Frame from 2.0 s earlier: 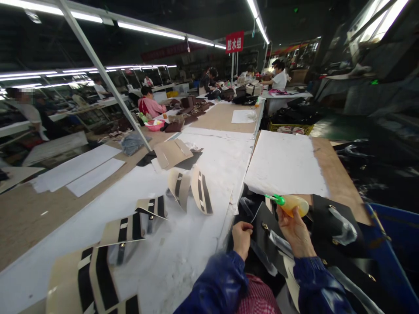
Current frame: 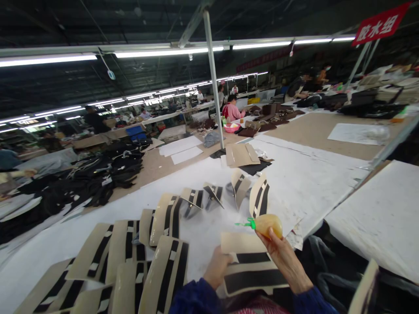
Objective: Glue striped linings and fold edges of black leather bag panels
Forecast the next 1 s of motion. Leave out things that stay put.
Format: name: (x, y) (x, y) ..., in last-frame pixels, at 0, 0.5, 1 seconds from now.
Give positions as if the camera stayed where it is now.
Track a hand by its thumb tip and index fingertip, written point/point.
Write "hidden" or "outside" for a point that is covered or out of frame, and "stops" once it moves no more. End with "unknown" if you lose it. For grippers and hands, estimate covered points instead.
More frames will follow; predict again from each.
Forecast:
yellow glue bottle with green nozzle: (266, 226) (262, 205) (239, 206)
black bag panel with striped beige lining: (252, 262) (235, 239) (228, 227)
left hand: (237, 254)/(237, 249) (214, 233)/(213, 230) (207, 221)/(207, 218)
right hand: (268, 227)/(266, 224) (255, 214)/(261, 201) (243, 211)/(248, 207)

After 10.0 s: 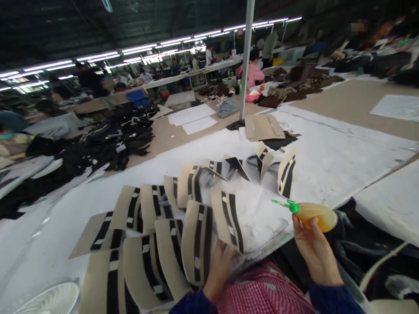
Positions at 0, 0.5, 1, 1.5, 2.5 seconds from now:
yellow glue bottle with green nozzle: (314, 215) outside outside hidden hidden
left hand: (234, 246)/(229, 234) (233, 291)/(235, 276) (287, 303)/(285, 289) outside/(378, 300) (322, 218)/(316, 217)
right hand: (311, 216)/(308, 211) outside outside unknown

